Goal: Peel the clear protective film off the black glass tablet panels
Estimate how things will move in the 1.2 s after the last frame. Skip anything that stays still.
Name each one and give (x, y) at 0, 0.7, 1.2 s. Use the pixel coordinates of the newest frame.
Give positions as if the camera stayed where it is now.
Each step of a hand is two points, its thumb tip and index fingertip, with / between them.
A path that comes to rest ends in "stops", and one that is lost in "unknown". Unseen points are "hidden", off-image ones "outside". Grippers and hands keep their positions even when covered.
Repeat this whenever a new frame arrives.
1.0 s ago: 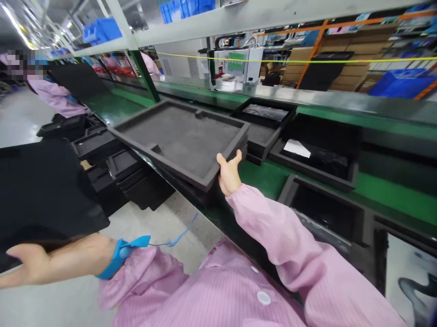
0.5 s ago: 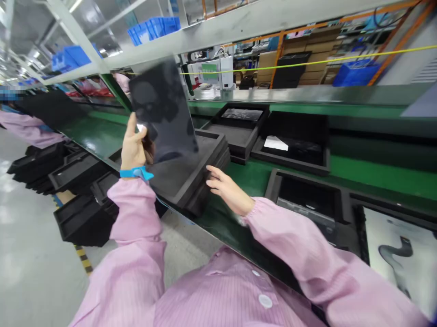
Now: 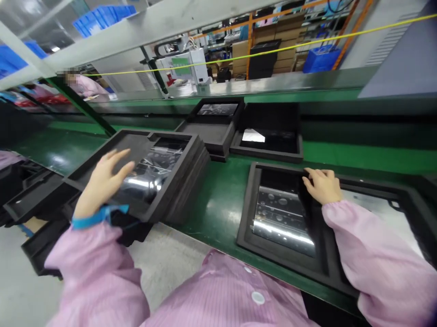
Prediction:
black glass tablet panel: (283, 211) (285, 199) (322, 197)
left hand: (141, 167)/(136, 156) (165, 194)/(156, 193) (274, 240)/(259, 200)
right hand: (304, 177)/(303, 171) (252, 226)/(247, 221) (366, 140)/(330, 163)

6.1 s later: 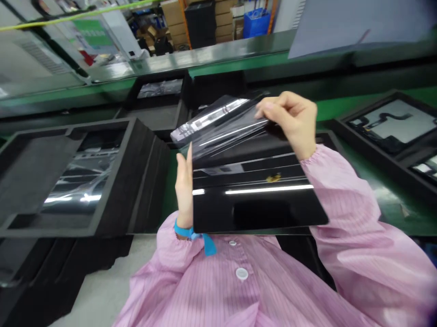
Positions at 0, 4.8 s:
black glass tablet panel: (254, 177) (78, 181)
left hand: (179, 155)/(192, 143) (226, 191)/(204, 146)
right hand: (261, 105)/(274, 120) (306, 225)/(276, 215)

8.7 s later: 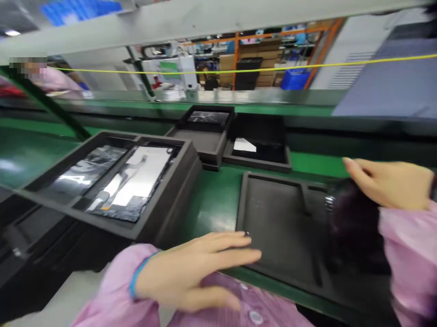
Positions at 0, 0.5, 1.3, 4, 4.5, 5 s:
black glass tablet panel: (354, 241) (318, 245) (332, 243) (316, 260) (291, 240) (331, 245)
left hand: (236, 290)/(260, 240) (292, 229)/(286, 196) (302, 234)/(289, 194) unknown

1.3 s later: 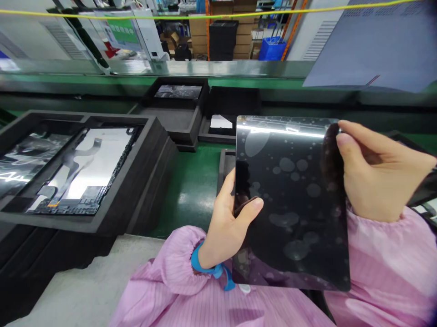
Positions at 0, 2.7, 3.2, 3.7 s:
black glass tablet panel: (290, 200) (275, 217) (258, 205) (290, 202)
right hand: (343, 136)/(349, 118) (301, 137)/(320, 156) (288, 133)/(305, 147) (307, 132)/(311, 143)

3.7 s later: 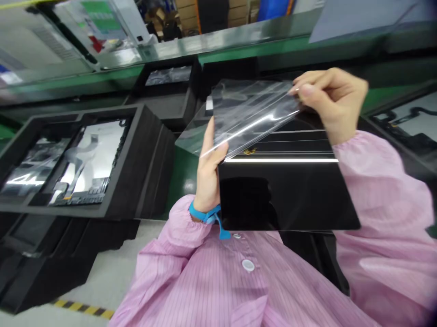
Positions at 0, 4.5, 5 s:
black glass tablet panel: (283, 173) (33, 165) (33, 165)
right hand: (299, 88)/(308, 104) (242, 111)/(245, 108) (227, 119)/(228, 116)

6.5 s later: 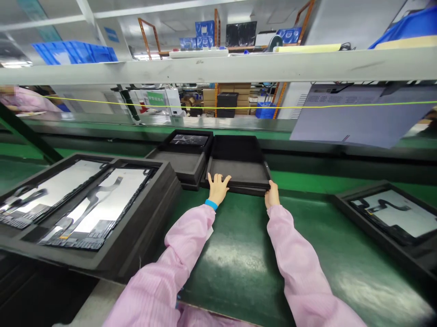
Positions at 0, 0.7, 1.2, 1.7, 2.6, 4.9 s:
white wiping cloth: hidden (202, 233) (188, 205) stops
black foam tray: (399, 221) (399, 221) outside (293, 282) (267, 256) (267, 256)
black glass tablet panel: (393, 213) (393, 213) (363, 235) (251, 263) (228, 247) (284, 247)
left hand: (229, 187)/(228, 177) (216, 206)/(216, 194) (193, 206)/(192, 201) (229, 223)/(230, 208) (192, 234)/(194, 221) (252, 274)/(229, 205)

